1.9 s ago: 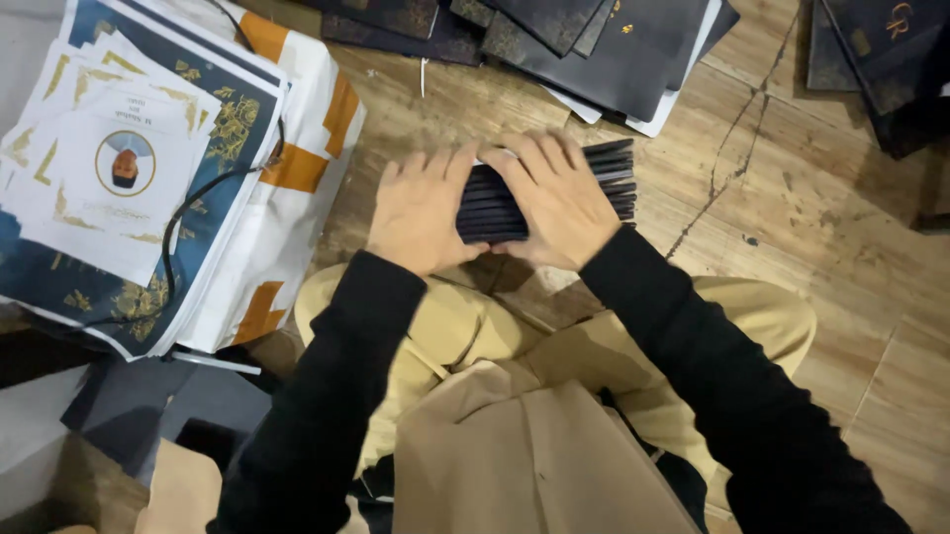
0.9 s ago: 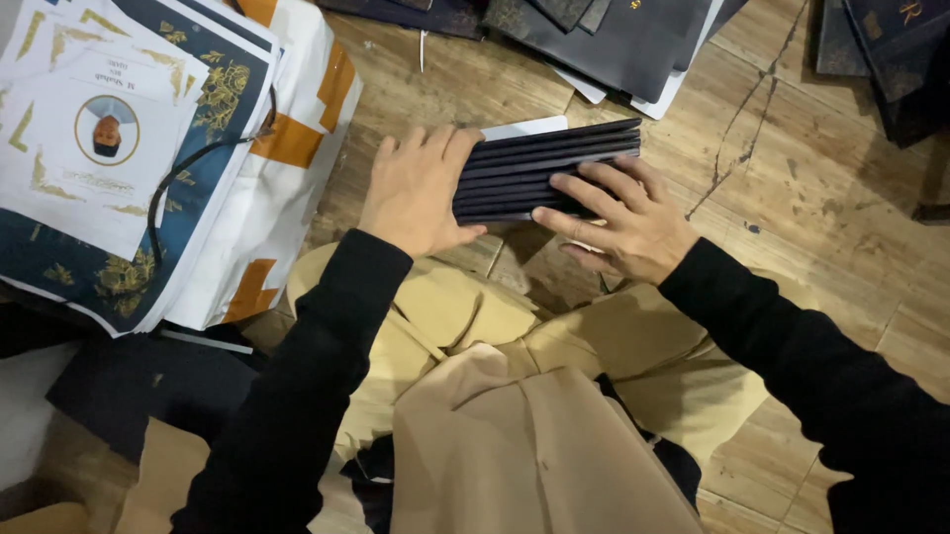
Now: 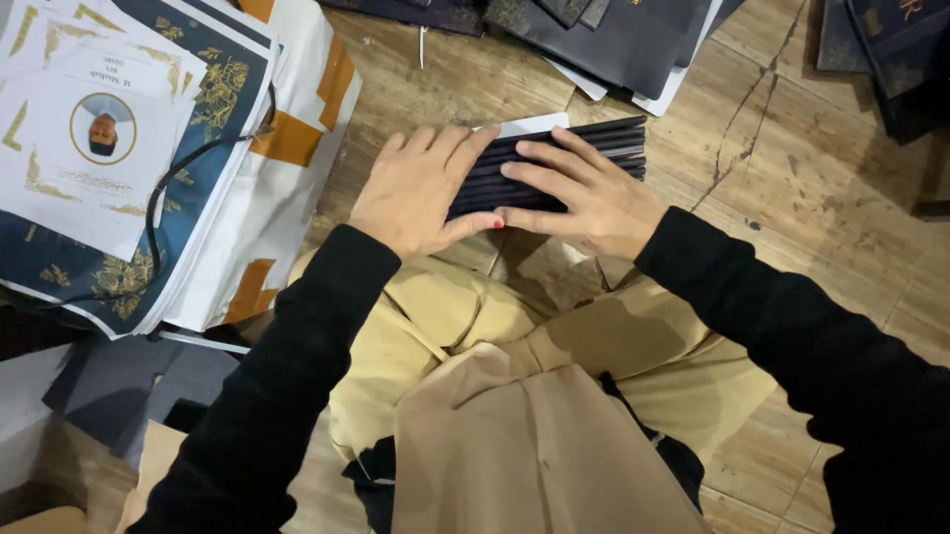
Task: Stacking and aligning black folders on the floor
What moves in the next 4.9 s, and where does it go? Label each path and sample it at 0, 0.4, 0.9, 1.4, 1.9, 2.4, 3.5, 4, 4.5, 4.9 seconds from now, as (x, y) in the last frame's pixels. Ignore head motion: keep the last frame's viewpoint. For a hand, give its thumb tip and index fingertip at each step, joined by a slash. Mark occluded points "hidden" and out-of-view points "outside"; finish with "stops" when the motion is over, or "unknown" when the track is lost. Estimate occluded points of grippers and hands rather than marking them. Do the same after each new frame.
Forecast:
stack of black folders: (520, 174) (521, 175) (509, 195) (539, 173) (546, 166) (550, 173) (551, 181) (552, 160) (554, 167) (550, 174)
black folder with white ornament: hidden hidden hidden hidden hidden outside (753, 88) stops
left hand: (504, 219)/(495, 123) (479, 235)/(485, 132) (467, 246)/(468, 160) (464, 253)/(382, 104) (524, 210)/(498, 118) (535, 206)/(503, 119) (521, 235)/(513, 141) (516, 220)/(523, 105) (514, 229)/(524, 120) (501, 237)/(522, 128)
right hand: (536, 227)/(500, 214) (612, 218)/(619, 191) (570, 233)/(595, 151) (522, 217)/(510, 125) (833, 343)/(905, 226) (937, 396)/outside (599, 223)/(586, 206) (624, 203)/(600, 189) (583, 217)/(572, 191) (595, 200)/(650, 77)

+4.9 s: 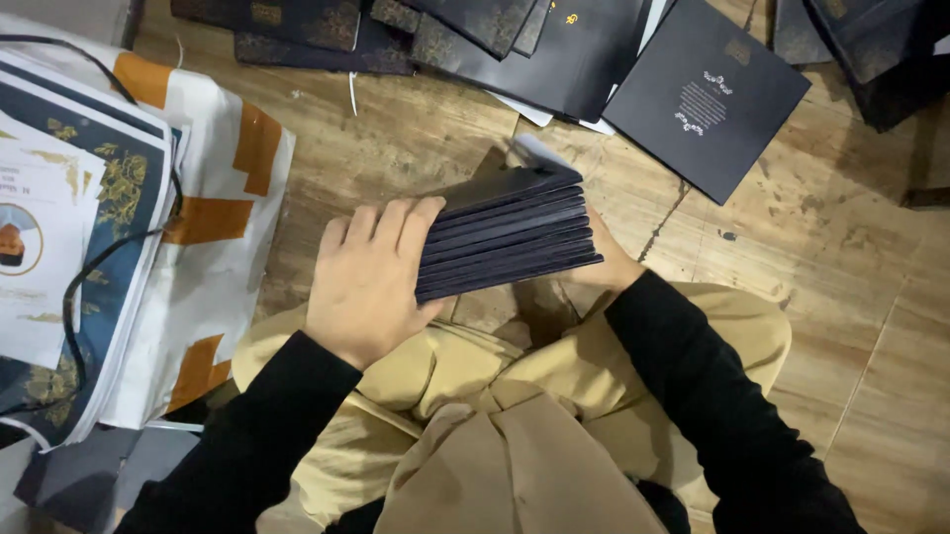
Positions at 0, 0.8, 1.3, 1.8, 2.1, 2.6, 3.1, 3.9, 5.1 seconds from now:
stack of black folders: (472, 242) (460, 249) (397, 235) (388, 234) (389, 219) (390, 219) (389, 218) (404, 217) (381, 234)
left hand: (433, 307)/(433, 201) (362, 306)/(353, 234) (372, 328)/(232, 203) (395, 303)/(325, 182) (391, 296)/(319, 179) (403, 305)/(316, 170) (393, 297)/(318, 169) (391, 293)/(341, 187) (329, 326)/(255, 185)
right hand: (523, 262)/(564, 131) (496, 273)/(486, 195) (386, 288)/(350, 209) (403, 286)/(379, 163) (414, 270)/(400, 210) (413, 275)/(400, 242) (405, 260)/(383, 246) (494, 263)/(545, 128) (384, 292)/(327, 198)

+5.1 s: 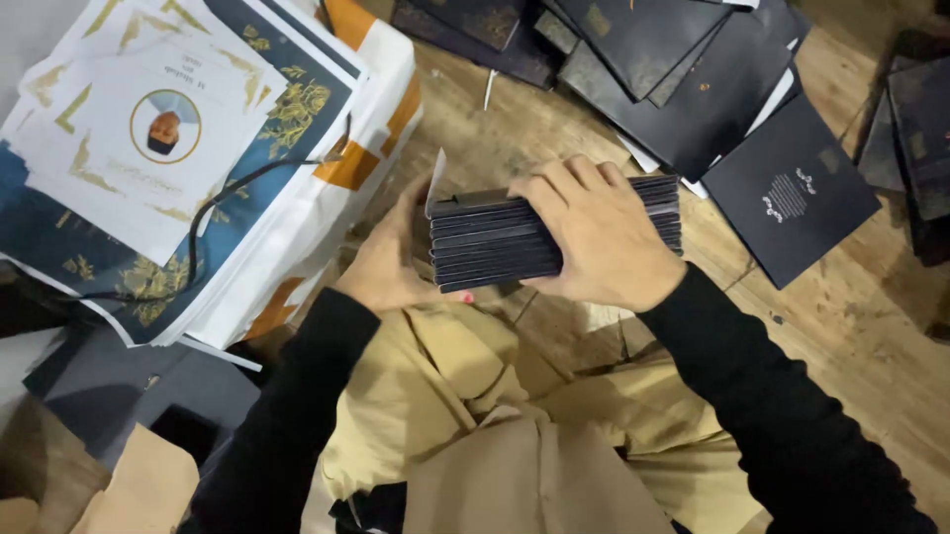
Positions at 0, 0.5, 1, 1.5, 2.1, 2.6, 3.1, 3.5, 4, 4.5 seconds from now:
left hand: (479, 305)/(440, 155) (513, 289)/(489, 177) (486, 246)/(500, 168) (511, 272)/(499, 185) (553, 278)/(505, 187) (547, 258)/(521, 183) (545, 260)/(525, 182) (526, 260)/(532, 180) (519, 264)/(541, 178) (533, 243)/(531, 172)
right hand: (529, 288)/(516, 188) (524, 298)/(514, 187) (542, 238)/(525, 178) (589, 294)/(629, 232) (547, 301)/(552, 259) (556, 299)/(562, 259) (596, 284)/(596, 251) (651, 286)/(651, 256) (624, 287)/(632, 252) (574, 291)/(582, 251)

